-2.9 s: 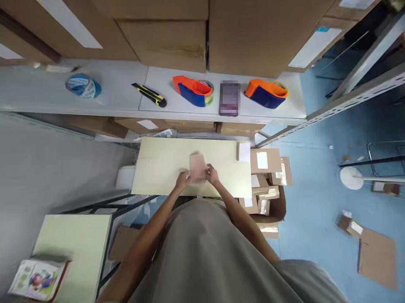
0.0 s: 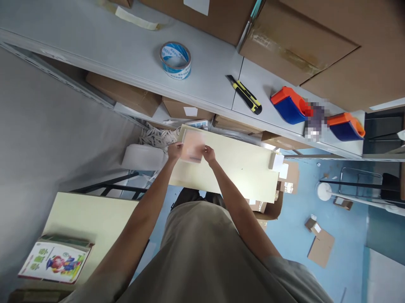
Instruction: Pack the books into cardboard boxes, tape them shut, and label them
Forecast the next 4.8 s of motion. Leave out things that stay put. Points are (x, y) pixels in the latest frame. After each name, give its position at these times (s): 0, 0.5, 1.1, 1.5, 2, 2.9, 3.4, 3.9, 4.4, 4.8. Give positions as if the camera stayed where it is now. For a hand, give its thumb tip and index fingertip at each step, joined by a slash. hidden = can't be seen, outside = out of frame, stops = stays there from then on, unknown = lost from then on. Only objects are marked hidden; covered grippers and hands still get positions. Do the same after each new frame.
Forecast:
small cardboard box with white labels: hidden hidden outside outside outside outside outside (219, 226) (248, 182) (247, 181)
left hand: (183, 147)/(185, 146) (183, 156)/(183, 152) (150, 264)/(164, 253) outside unknown
right hand: (200, 150)/(200, 147) (202, 160)/(203, 155) (171, 226)/(171, 224) (132, 289)/(142, 279) outside outside outside (250, 214)/(251, 197) (267, 191)/(265, 187) (274, 180)/(264, 174)

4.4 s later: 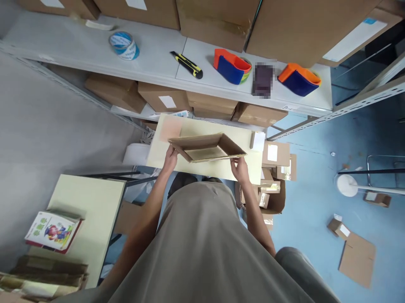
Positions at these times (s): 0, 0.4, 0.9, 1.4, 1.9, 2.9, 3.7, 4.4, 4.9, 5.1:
red-orange and blue tape dispenser: (232, 66) (232, 66) (232, 66) (232, 66) (232, 66) (232, 66) (231, 63) (207, 131) (203, 143) (201, 145)
left hand: (182, 149)/(181, 144) (186, 148)/(184, 143) (190, 144)/(184, 135) (190, 142)/(190, 140) unknown
right hand: (231, 158)/(232, 157) (232, 143)/(229, 143) (227, 141)/(229, 138) (227, 143)/(226, 141) (230, 139)/(226, 137) unknown

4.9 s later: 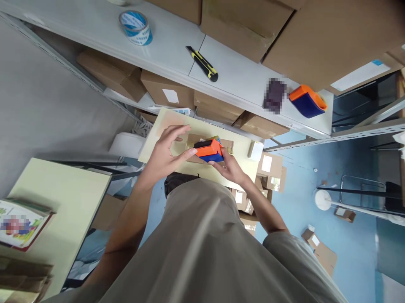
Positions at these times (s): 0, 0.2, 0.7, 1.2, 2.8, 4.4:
small cardboard box with white labels: (210, 144) (210, 144) (210, 144) (201, 149) (215, 151) (217, 155)
red-orange and blue tape dispenser: (209, 150) (210, 153) (208, 158) (217, 146) (267, 155) (240, 80)
left hand: (196, 150)/(193, 129) (198, 148)/(200, 143) (192, 147)/(191, 150) (179, 143)/(179, 146) (201, 164)/(203, 139) (219, 136)/(212, 115)
right hand: (209, 164)/(213, 156) (211, 166)/(215, 158) (208, 161)/(218, 162) (210, 147)/(226, 151) (260, 155)/(271, 157) (243, 96)/(247, 79)

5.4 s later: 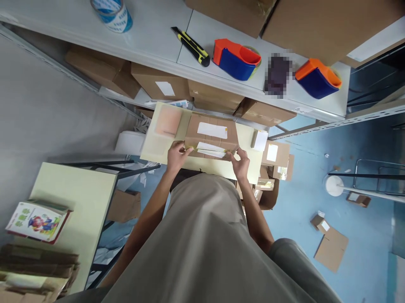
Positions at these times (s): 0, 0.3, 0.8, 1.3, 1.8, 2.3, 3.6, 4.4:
pink book in white foam sleeve: (168, 120) (168, 120) (168, 120) (168, 120) (168, 120) (167, 118) (195, 128) (217, 143)
small cardboard box with white labels: (211, 136) (208, 141) (207, 137) (208, 142) (208, 143) (204, 144) (204, 144) (200, 149)
left hand: (191, 149)/(190, 146) (185, 160)/(189, 155) (178, 133)/(182, 132) (194, 151)/(181, 139) (189, 146)/(181, 134) (168, 128)/(166, 124) (188, 140)/(187, 132) (191, 161)/(197, 158)
right hand: (229, 153)/(231, 147) (229, 160)/(226, 155) (236, 142)/(228, 141) (227, 148)/(226, 149) (230, 148)/(231, 149) (234, 145)/(236, 144) (207, 133)/(209, 127) (237, 151)/(232, 145)

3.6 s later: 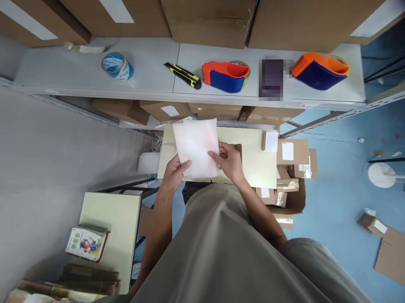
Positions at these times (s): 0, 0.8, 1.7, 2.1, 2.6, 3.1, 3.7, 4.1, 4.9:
pink book in white foam sleeve: (197, 148) (219, 161) (208, 159) (212, 158) hidden hidden hidden hidden hidden
small cardboard box with white labels: (237, 151) (208, 164) (211, 162) (211, 159) (212, 155) stops
red-orange and blue tape dispenser: (226, 76) (226, 76) (226, 76) (226, 76) (226, 76) (226, 76) (226, 76) (226, 76) (221, 122)
left hand: (192, 161)/(192, 152) (201, 177)/(207, 173) (204, 179)/(207, 178) (209, 179)/(198, 161) (195, 160)/(195, 156) (200, 159)/(200, 156) (198, 155)/(200, 153) (215, 150)/(220, 149) (208, 155)/(208, 152)
right hand: (208, 152)/(211, 144) (241, 165)/(236, 159) (220, 154)/(214, 149) (223, 145)/(229, 133) (231, 155)/(228, 153) (236, 157)/(231, 152) (235, 161)/(235, 152) (247, 161)/(247, 154) (218, 130)/(223, 129)

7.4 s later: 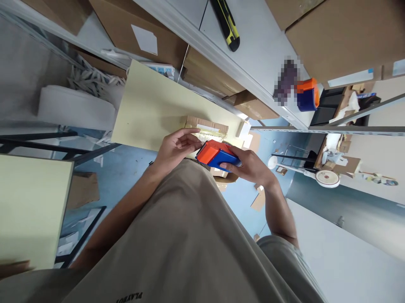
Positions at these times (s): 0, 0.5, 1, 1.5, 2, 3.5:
red-orange and blue tape dispenser: (218, 155) (217, 160) (229, 153) (225, 170) (219, 173) (204, 188)
left hand: (203, 146)/(200, 132) (194, 140)/(189, 124) (193, 137)/(190, 116) (198, 155)/(216, 144) (194, 155)/(200, 129) (176, 155)/(174, 119)
right hand: (220, 165)/(219, 147) (219, 168)/(223, 161) (228, 158)/(239, 159) (230, 188)/(230, 166) (230, 180)/(219, 175) (216, 190)/(206, 193)

